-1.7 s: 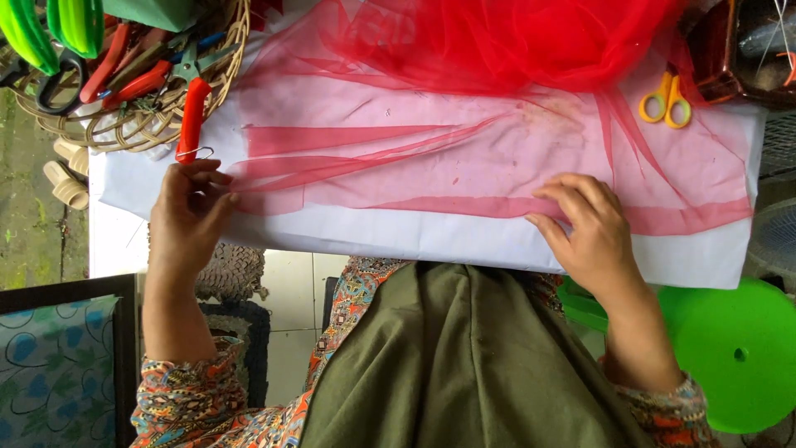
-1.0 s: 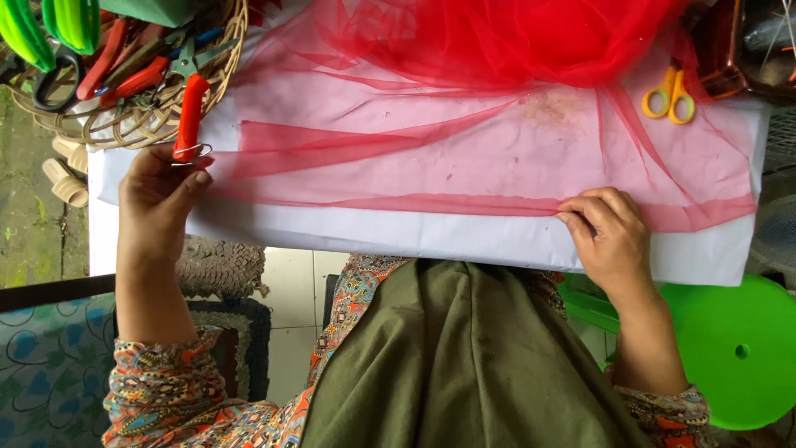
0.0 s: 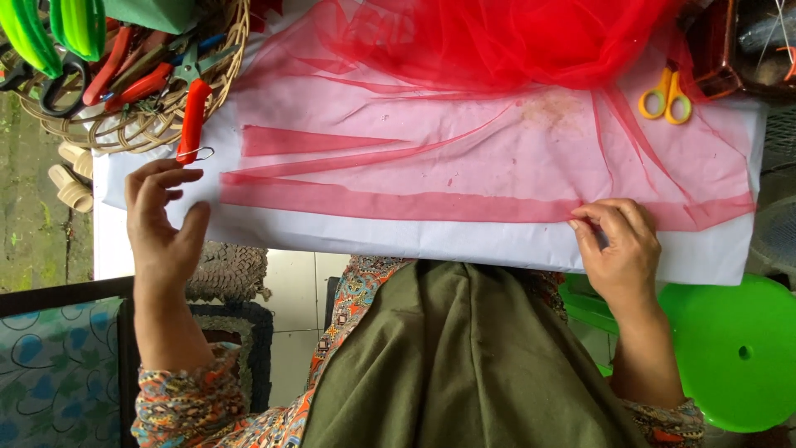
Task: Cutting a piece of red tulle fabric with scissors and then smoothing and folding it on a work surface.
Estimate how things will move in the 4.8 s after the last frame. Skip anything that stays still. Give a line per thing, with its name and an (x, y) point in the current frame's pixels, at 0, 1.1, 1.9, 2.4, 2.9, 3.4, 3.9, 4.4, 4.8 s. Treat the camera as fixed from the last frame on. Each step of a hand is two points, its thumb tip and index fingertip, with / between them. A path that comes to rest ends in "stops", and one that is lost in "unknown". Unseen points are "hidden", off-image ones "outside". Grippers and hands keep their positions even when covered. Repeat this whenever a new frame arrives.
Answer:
left hand: (200, 204)/(199, 173) (228, 184)/(194, 163) (239, 198)/(223, 167) (236, 192)/(225, 184) (229, 190)/(229, 182) (228, 190)/(220, 164) (242, 191)/(234, 160) (236, 186)/(230, 173) (238, 202)/(232, 163)
right hand: (575, 216)/(578, 212) (558, 190)/(562, 178) (386, 122)/(384, 59) (387, 118)/(385, 54) (458, 209)/(451, 185) (479, 231)/(474, 212) (442, 158)/(442, 138) (449, 131)/(454, 130) (494, 189)/(499, 189)

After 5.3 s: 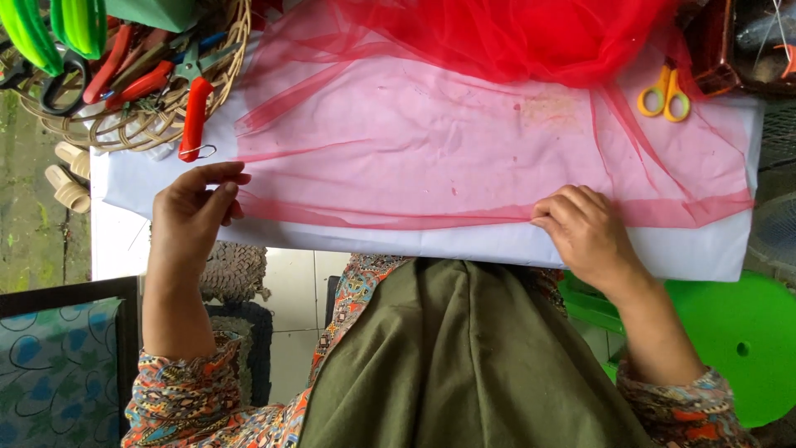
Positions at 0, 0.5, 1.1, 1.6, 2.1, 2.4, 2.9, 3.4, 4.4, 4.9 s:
left hand: (233, 186)/(241, 168) (241, 189)/(241, 170) (313, 173)/(295, 127) (250, 185)/(240, 149) (246, 193)/(238, 191) (242, 189)/(227, 174) (239, 194)/(247, 193) (235, 193)/(232, 198) (211, 180)/(201, 177) (178, 177)/(168, 178)
right hand: (535, 215)/(542, 218) (524, 199)/(525, 193) (468, 132)/(502, 73) (505, 108)/(530, 79) (331, 155)/(318, 140) (302, 153)/(301, 143) (295, 137)/(301, 132) (302, 120)/(305, 120) (500, 209)/(502, 191) (466, 211)/(470, 205)

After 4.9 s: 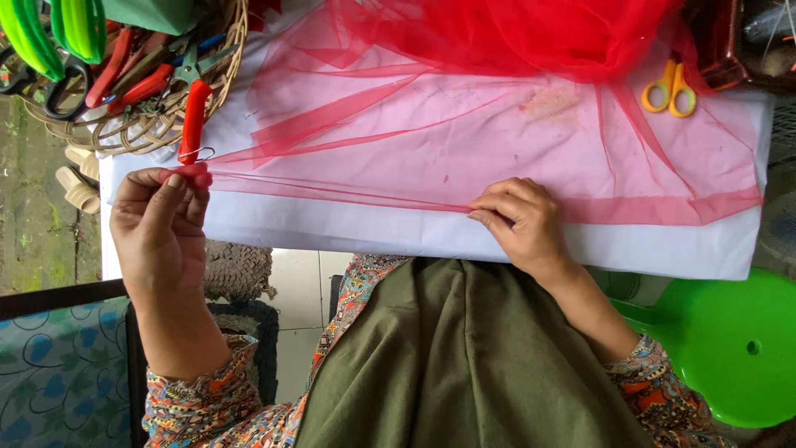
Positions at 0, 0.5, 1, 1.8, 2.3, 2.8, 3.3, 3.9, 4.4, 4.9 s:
left hand: (182, 179)/(172, 179) (214, 161)/(205, 160) (251, 200)/(245, 200) (248, 206)/(225, 187) (254, 210)/(223, 178) (249, 204)/(247, 176) (232, 207)/(220, 175) (235, 203)/(212, 182) (271, 224)/(258, 206) (356, 248)/(346, 225)
right hand: (470, 210)/(474, 204) (529, 161)/(532, 163) (504, 222)/(499, 221) (504, 241)/(486, 229) (426, 159)/(412, 144) (388, 149)/(379, 83) (413, 193)/(403, 149) (424, 219)/(422, 173) (464, 211)/(463, 171) (470, 231)/(469, 224)

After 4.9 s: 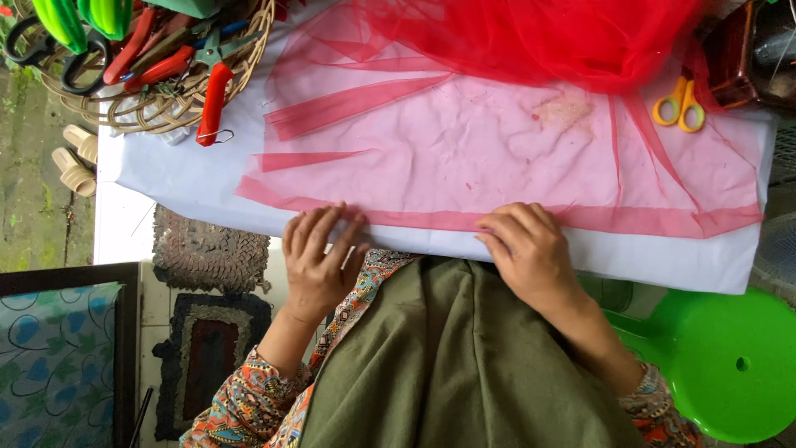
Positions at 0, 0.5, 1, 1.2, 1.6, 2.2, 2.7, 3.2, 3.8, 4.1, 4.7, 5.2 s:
red tulle fabric: (502, 116) (501, 116) (501, 116) (502, 115) (503, 115) (502, 114) (503, 115) (502, 116) (504, 114) (510, 97) (503, 116) (503, 117)
left hand: (365, 241)/(357, 218) (376, 251)/(365, 218) (350, 225)/(352, 212) (359, 219)/(362, 206) (355, 196)/(359, 195) (333, 191)/(333, 193) (295, 200)/(296, 197) (283, 206)/(285, 198) (280, 173)/(285, 168) (300, 126)/(307, 116) (270, 190)/(281, 184) (265, 219)/(273, 194)
right hand: (478, 230)/(478, 223) (443, 220)/(439, 212) (419, 230)/(422, 219) (418, 220)/(421, 217) (427, 195)/(428, 195) (433, 183)/(432, 191) (442, 185)/(440, 188) (442, 188)/(439, 188) (457, 164)/(457, 160) (515, 110)/(512, 113) (453, 206)/(445, 211) (447, 221)/(432, 214)

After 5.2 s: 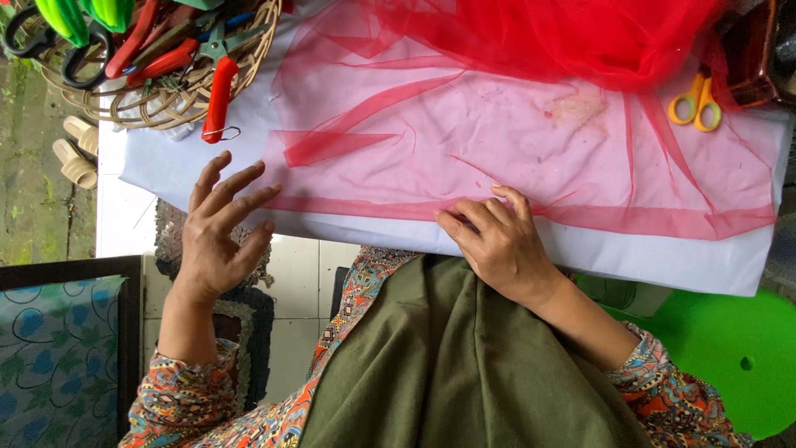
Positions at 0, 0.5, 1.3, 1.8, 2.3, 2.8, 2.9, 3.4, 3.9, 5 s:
left hand: (270, 216)/(278, 191) (260, 205)/(254, 190) (264, 191)/(228, 174) (261, 177)/(250, 183) (254, 181)/(230, 152) (277, 196)/(274, 190) (281, 197)/(275, 189) (311, 206)/(307, 182) (321, 218)/(302, 178) (308, 170)/(280, 131)
right hand: (455, 220)/(440, 212) (444, 228)/(432, 211) (383, 241)/(368, 181) (379, 247)/(373, 172) (396, 137)/(390, 112) (402, 117)/(399, 62) (409, 117)/(410, 57) (497, 211)/(495, 192) (551, 221)/(555, 208) (756, 236)/(761, 226)

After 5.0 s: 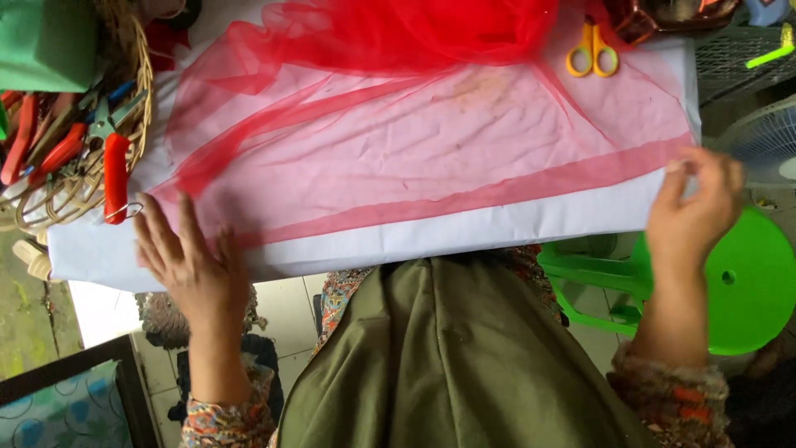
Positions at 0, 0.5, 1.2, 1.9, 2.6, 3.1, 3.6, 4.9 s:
left hand: (224, 222)/(184, 192) (289, 251)/(276, 218) (296, 265)/(268, 223) (417, 272)/(409, 211) (428, 260)/(422, 199) (447, 264)/(442, 196) (458, 216)/(455, 170) (284, 247)/(279, 232)
right hand: (676, 165)/(679, 155) (686, 150)/(698, 149) (680, 165)/(684, 165) (681, 136)/(690, 138) (672, 165)/(689, 149) (644, 156)/(649, 143) (648, 158)/(648, 132) (636, 169)/(653, 149)

